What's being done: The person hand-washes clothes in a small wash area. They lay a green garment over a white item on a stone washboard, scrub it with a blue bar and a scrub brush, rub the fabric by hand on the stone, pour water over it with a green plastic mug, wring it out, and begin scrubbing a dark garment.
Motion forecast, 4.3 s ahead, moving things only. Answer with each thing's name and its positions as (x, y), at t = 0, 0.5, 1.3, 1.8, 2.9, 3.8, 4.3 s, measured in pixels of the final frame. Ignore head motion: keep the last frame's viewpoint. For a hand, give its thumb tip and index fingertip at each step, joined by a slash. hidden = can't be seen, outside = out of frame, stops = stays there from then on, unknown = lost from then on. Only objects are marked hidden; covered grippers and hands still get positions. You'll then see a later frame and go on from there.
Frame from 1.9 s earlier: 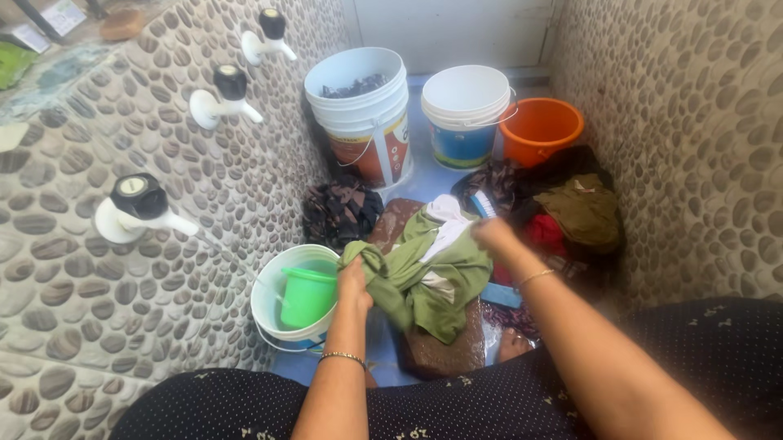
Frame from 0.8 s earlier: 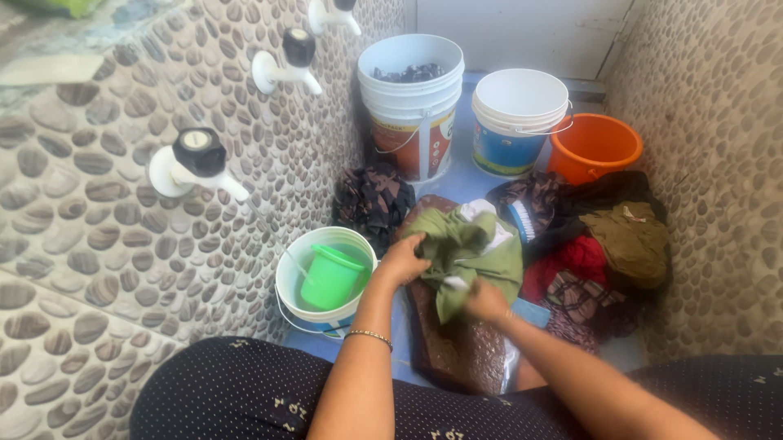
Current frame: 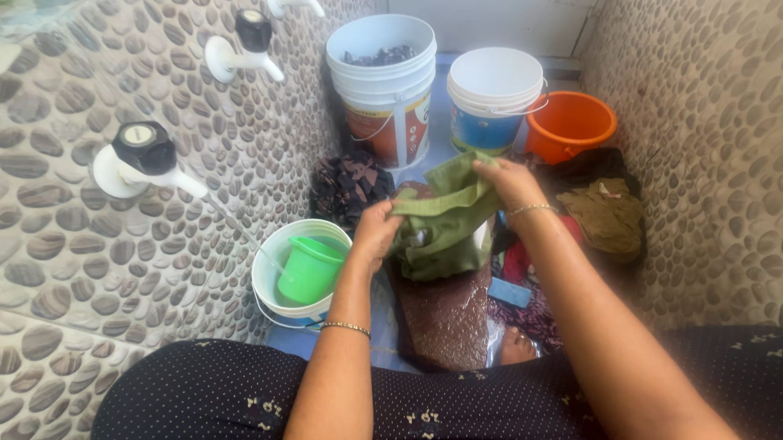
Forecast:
green garment with white lining: (445, 222) (424, 241) (431, 253) (431, 249) (447, 118) (427, 185) (445, 84)
left hand: (402, 216)/(409, 206) (367, 198)/(377, 196) (386, 206)/(413, 209) (384, 206)/(397, 204) outside (344, 42)/(334, 50) (344, 56)/(360, 61)
right hand: (479, 166)/(473, 168) (441, 188)/(442, 180) (425, 229)/(414, 208) (448, 257)/(442, 241) outside (529, 33)/(526, 25) (539, 72)/(545, 53)

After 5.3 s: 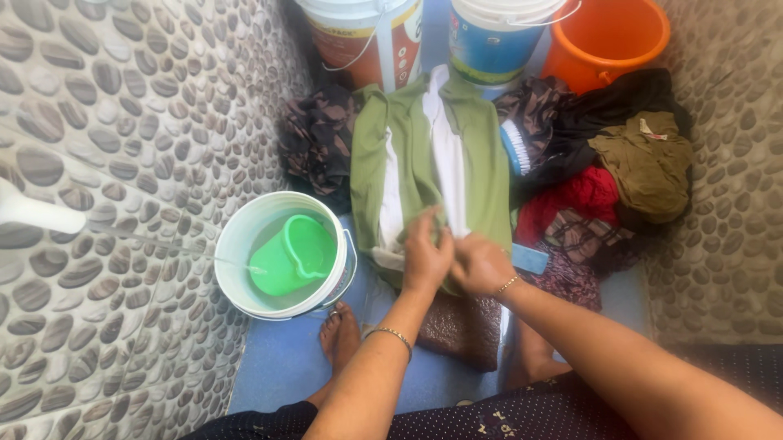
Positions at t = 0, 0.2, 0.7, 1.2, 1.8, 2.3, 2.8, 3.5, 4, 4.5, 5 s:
blue soap bar: (529, 258) (529, 258) hidden hidden (484, 200) (443, 230) (457, 234) (457, 234) (457, 234) (450, 231) (443, 228)
green plastic mug: (294, 254) (294, 254) (294, 254) (294, 254) (294, 254) (294, 254) (303, 247) (310, 238) (325, 191) (304, 197) (291, 263)
left hand: (444, 239)/(439, 223) (463, 258)/(456, 270) (434, 226)/(445, 239) (434, 220)/(444, 235) (459, 284)/(452, 260) (439, 257)/(440, 257) (307, 204)/(258, 214) (306, 242)/(291, 215) (300, 200)/(304, 144) (275, 194)/(277, 175) (366, 190)/(354, 183)
right hand: (459, 262)/(461, 253) (464, 267)/(468, 268) (522, 256)/(524, 241) (525, 260)/(530, 253) (496, 204)/(494, 186) (448, 250)/(441, 220) (352, 236)/(342, 223) (394, 222)/(385, 214) (369, 215)/(364, 203) (402, 178)/(386, 178) (445, 208)/(443, 195)

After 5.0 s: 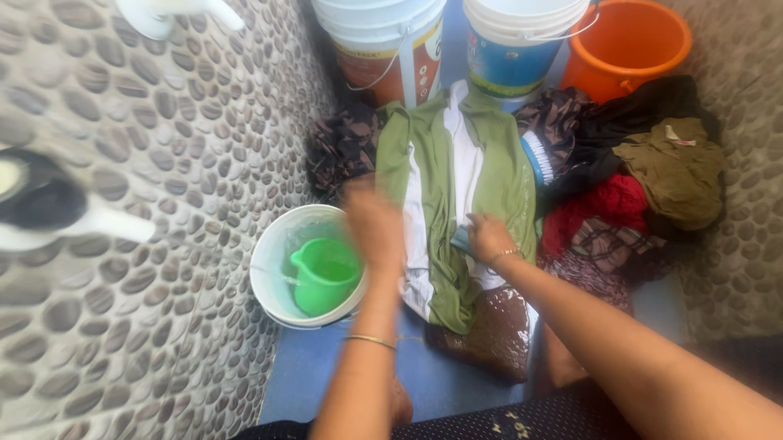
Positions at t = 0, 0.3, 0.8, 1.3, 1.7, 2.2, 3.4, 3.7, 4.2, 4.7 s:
green garment with white lining: (455, 196) (456, 198) (453, 209) (451, 218) (451, 222) (452, 209) (463, 207) (466, 207) (461, 207) (460, 211)
blue soap bar: (464, 240) (461, 246) (437, 257) (454, 213) (467, 182) (482, 160) (437, 174) (424, 178) (434, 179) (447, 162)
left hand: (388, 203)/(376, 196) (507, 320)/(512, 280) (492, 355)/(503, 329) (487, 353)/(500, 326) (491, 360)/(506, 327) (480, 323)/(464, 283) (494, 345)/(498, 313) (487, 346)/(494, 313) (488, 343)/(495, 315) (515, 330)/(507, 296)
right hand: (465, 220)/(463, 207) (462, 263)/(448, 242) (451, 272)/(430, 266) (478, 203)/(479, 193) (470, 213)/(476, 218) (480, 185)/(482, 166) (438, 237)/(442, 235) (430, 212)/(422, 197) (435, 206)/(440, 201) (451, 180)/(455, 164)

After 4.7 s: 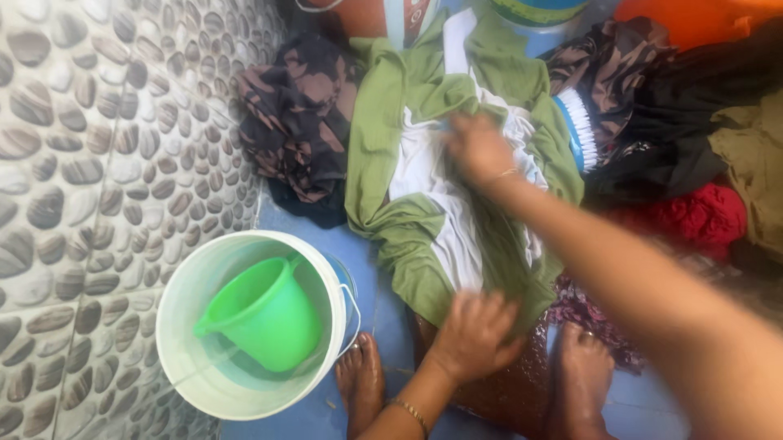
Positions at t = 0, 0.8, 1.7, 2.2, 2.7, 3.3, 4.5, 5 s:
green garment with white lining: (459, 183) (458, 183) (461, 208) (461, 197) (467, 211) (467, 211) (467, 211) (463, 202)
blue soap bar: (449, 125) (521, 286) (447, 264) (445, 204) (464, 214) (464, 214) (452, 256) (460, 261)
green plastic mug: (262, 313) (262, 313) (262, 313) (262, 313) (288, 277) (245, 228) (265, 305) (265, 305)
left hand: (522, 343)/(514, 299) (496, 320)/(509, 255) (479, 389)/(481, 348) (443, 282)/(441, 252) (294, 249)/(272, 244) (295, 254)/(269, 259) (376, 231)/(355, 206) (491, 344)/(488, 341)
right hand: (449, 140)/(454, 116) (509, 306)/(501, 277) (449, 285)/(420, 274) (444, 219)/(426, 190) (414, 206)/(407, 197) (418, 176)/(402, 177) (448, 276)/(431, 250) (471, 266)/(458, 253)

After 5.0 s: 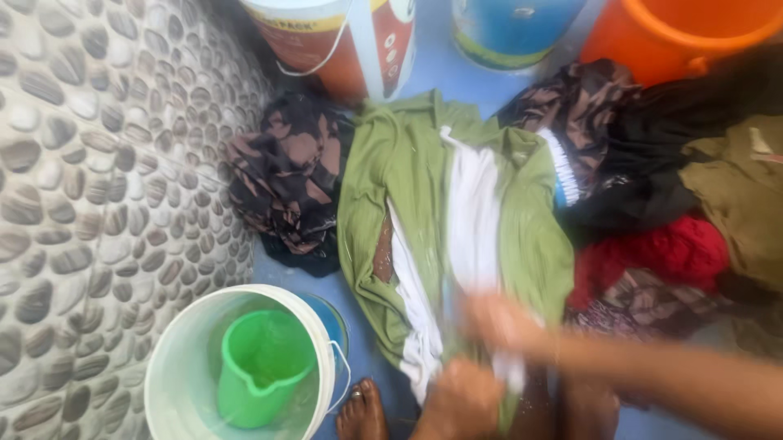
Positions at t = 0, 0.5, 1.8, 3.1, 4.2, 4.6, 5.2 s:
green garment with white lining: (453, 238) (448, 242) (441, 243) (445, 238) (447, 257) (448, 253) (444, 271)
blue soap bar: (451, 301) (465, 328) (469, 196) hidden hidden (582, 326) (582, 326)
blue scrub brush with white bristles: (559, 169) (559, 169) (559, 169) (492, 313) (464, 221) (476, 309) (475, 169)
left hand: (491, 381)/(488, 378) (494, 417)/(484, 411) (502, 375)/(500, 344) (511, 398)/(503, 391) outside (522, 395)/(524, 351) (501, 438)/(495, 433)
right hand: (466, 301)/(452, 289) (476, 311)/(464, 295) (472, 225)/(458, 205) (497, 334)/(477, 286) (465, 238)/(476, 207) (477, 289)/(463, 253) (472, 201)/(482, 175)

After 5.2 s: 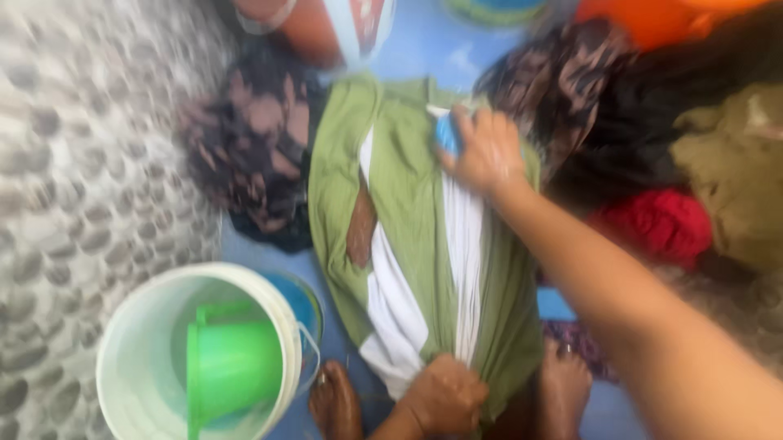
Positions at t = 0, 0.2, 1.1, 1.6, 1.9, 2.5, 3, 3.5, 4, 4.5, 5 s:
green garment with white lining: (426, 244) (425, 241) (427, 241) (433, 246) (432, 251) (434, 248) (434, 229) (437, 233) (437, 251) stops
blue soap bar: (554, 303) (554, 303) (554, 303) (554, 303) (554, 303) (554, 303) (554, 303) (554, 303) (554, 303) (549, 294) (544, 286)
blue scrub brush with white bristles: (459, 137) (443, 212) (467, 103) (432, 109) (400, 193) (468, 183) (428, 293) (450, 323) (548, 150) (554, 174) (554, 174)
left hand: (476, 408)/(471, 404) (478, 409)/(468, 404) (484, 401)/(476, 382) (479, 388)/(472, 383) (477, 386)/(475, 373) (489, 360)/(478, 334) (503, 395)/(488, 359) (509, 398)/(493, 355) (435, 279)/(419, 254) (438, 324)/(439, 320) (461, 400)/(446, 391)
right hand: (456, 171)/(467, 144) (444, 228)/(445, 190) (446, 135)/(472, 96) (415, 133)/(437, 101) (388, 212)/(393, 163) (468, 213)/(483, 173) (427, 239)/(419, 214) (421, 256)/(419, 233) (505, 162)/(524, 108) (566, 317)/(542, 287) (545, 279)/(536, 242)

